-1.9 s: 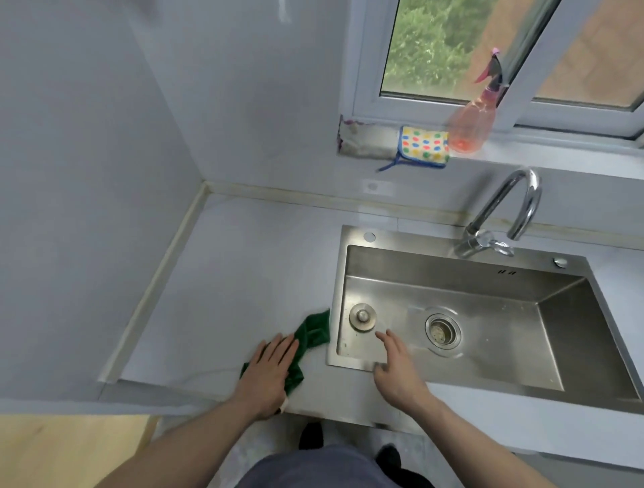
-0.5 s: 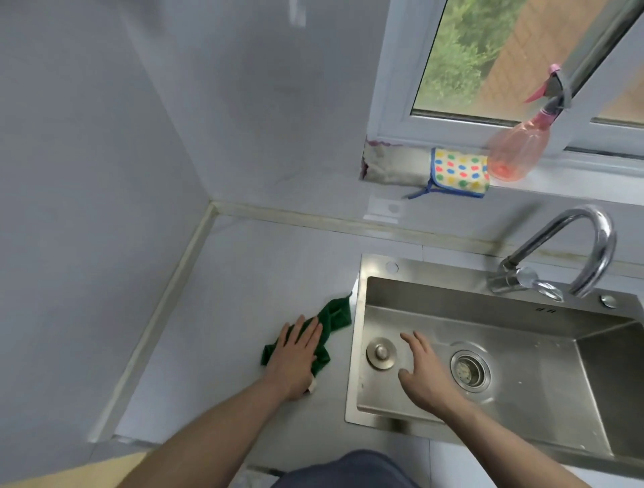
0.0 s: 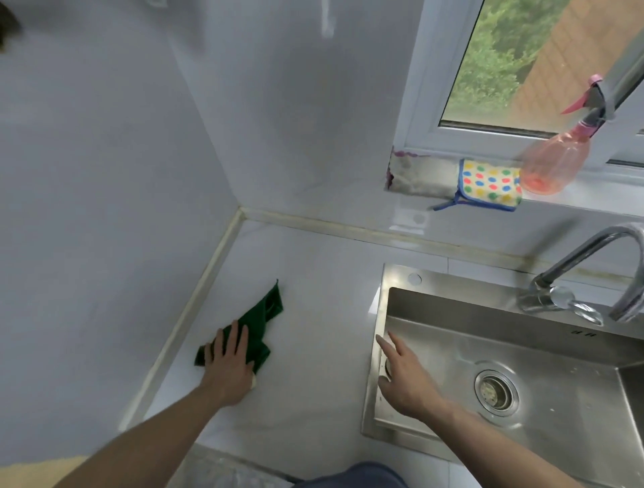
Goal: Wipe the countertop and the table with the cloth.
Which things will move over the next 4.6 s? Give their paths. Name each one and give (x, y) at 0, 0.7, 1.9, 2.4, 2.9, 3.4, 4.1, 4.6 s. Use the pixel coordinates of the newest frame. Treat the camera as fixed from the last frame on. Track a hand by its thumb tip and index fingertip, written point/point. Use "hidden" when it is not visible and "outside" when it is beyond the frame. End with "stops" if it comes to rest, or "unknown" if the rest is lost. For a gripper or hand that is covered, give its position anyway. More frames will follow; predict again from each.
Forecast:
green cloth: (250, 330) (266, 269) (243, 278) (285, 370) (356, 439) (362, 440) outside outside
left hand: (251, 358)/(239, 326) (274, 291)/(262, 267) (248, 307)/(242, 278) (286, 414)/(282, 367) (331, 435)/(340, 404) (303, 431)/(315, 410) (394, 448)/(400, 425) (464, 480)/(461, 449)
right hand: (384, 375)/(379, 333) (330, 384)/(350, 327) (337, 388)/(350, 325) (372, 425)/(382, 373) (389, 468)/(397, 404) (369, 474)/(383, 421) outside/(496, 464) outside

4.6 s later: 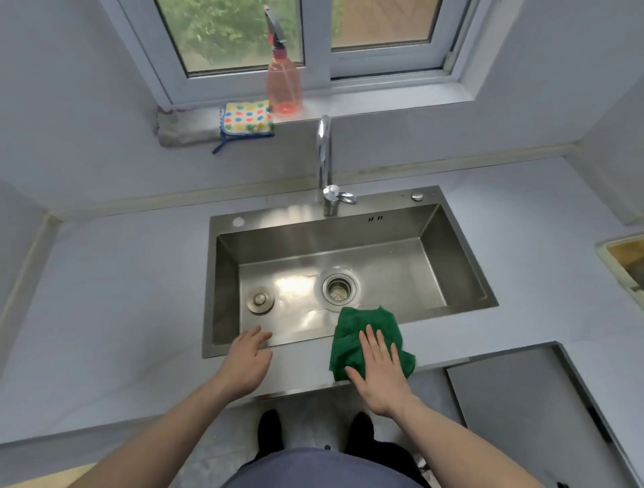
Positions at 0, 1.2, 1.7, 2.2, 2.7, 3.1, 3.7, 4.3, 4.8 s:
green cloth: (364, 343) (550, 310) (498, 252) (419, 287) (400, 289) (400, 290) (449, 314) (471, 331) (483, 332)
left hand: (264, 348)/(269, 330) (348, 350)/(385, 323) (357, 340)/(392, 322) (353, 343)/(389, 321) (343, 360)/(385, 321) (335, 356)/(383, 320) (395, 345)/(407, 317) (449, 310)/(428, 293) (453, 337)/(464, 330)
right hand: (349, 363)/(365, 329) (528, 324)/(551, 309) (469, 268)/(481, 252) (446, 290)/(441, 274) (406, 316)/(406, 280) (415, 300)/(404, 294) (464, 331)/(450, 300) (484, 344)/(504, 326) (469, 338)/(474, 327)

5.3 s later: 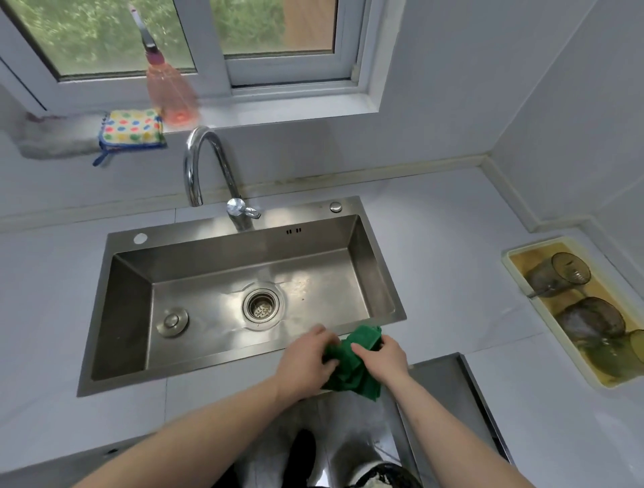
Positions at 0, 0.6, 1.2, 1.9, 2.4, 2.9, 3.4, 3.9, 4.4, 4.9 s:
green cloth: (355, 362) (312, 317) (172, 231) (54, 102) (90, 126) (88, 122) (82, 127) stops
left hand: (337, 363)/(340, 344) (292, 326)/(283, 316) (169, 234)/(161, 218) outside/(5, 71) (41, 99)/(38, 85) (40, 136)/(64, 109) outside outside outside outside
right hand: (350, 345)/(366, 342) (327, 301)/(336, 288) (179, 248)/(170, 201) (61, 69)/(68, 68) (95, 100)/(122, 78) (93, 133)/(100, 108) (48, 223)/(37, 176) outside/(130, 479) outside outside

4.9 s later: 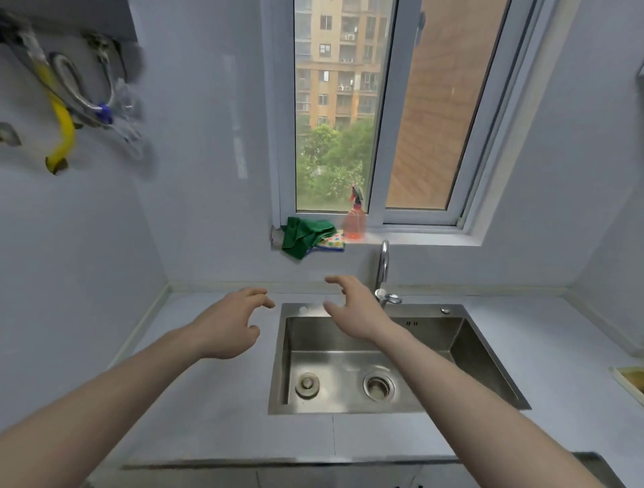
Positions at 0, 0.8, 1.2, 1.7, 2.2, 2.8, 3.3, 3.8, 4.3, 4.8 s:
green cloth: (304, 235) (300, 234) (303, 205) (204, 356) outside outside outside outside outside outside
left hand: (254, 325)/(275, 303) (262, 252)/(270, 242) (239, 266)/(249, 253) outside/(110, 445) outside outside outside outside outside outside
right hand: (327, 302)/(327, 279) (307, 228)/(309, 226) (315, 203)/(309, 195) (221, 342)/(205, 326) outside outside outside outside outside outside

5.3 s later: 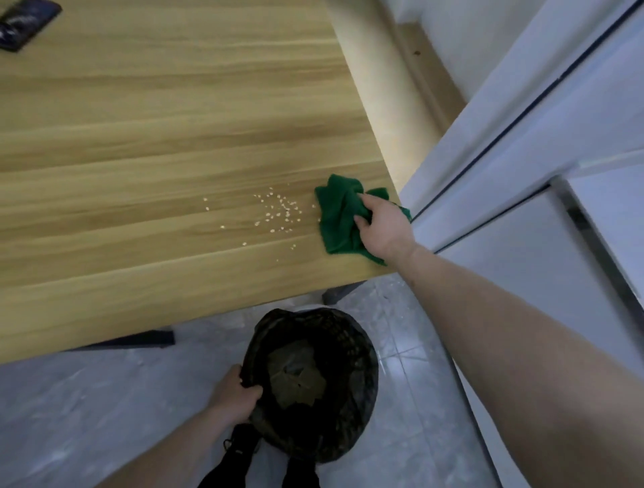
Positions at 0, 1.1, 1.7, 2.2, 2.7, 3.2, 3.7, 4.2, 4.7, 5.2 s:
green cloth: (347, 215) (283, 198) (268, 278) (208, 188) (223, 315) (297, 222) (198, 257) (357, 397) outside outside
trash bin with black liner: (310, 382) (296, 355) (275, 362) (260, 365) (245, 376) (235, 372) (231, 380) (319, 421) outside outside
left hand: (259, 390)/(255, 380) (245, 363)/(238, 356) (223, 370)/(216, 365) (208, 371)/(203, 361) (196, 370)/(190, 365) (186, 376)/(183, 363) (194, 375)/(187, 363) (258, 413)/(255, 399) (422, 459)/(420, 437) outside
right hand: (359, 217)/(358, 196) (300, 202)/(286, 184) (307, 267)/(275, 245) (220, 184)/(207, 168) (254, 321)/(223, 306) (324, 218)/(311, 195) (214, 270)/(198, 245) (383, 400)/(374, 371) outside outside

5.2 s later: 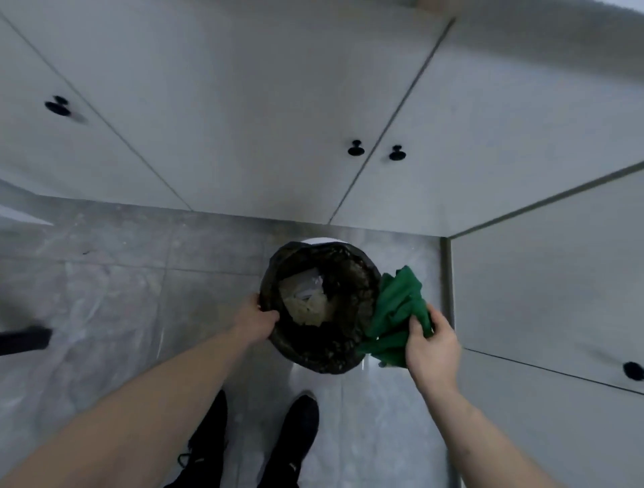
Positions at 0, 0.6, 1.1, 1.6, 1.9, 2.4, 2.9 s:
green cloth: (397, 316) (424, 349) hidden hidden hidden hidden hidden
trash bin with black liner: (321, 306) (372, 339) (372, 339) hidden hidden hidden hidden
left hand: (275, 317)/(267, 305) (321, 330)/(306, 308) unknown
right hand: (415, 319)/(413, 300) (447, 353)/(445, 330) unknown

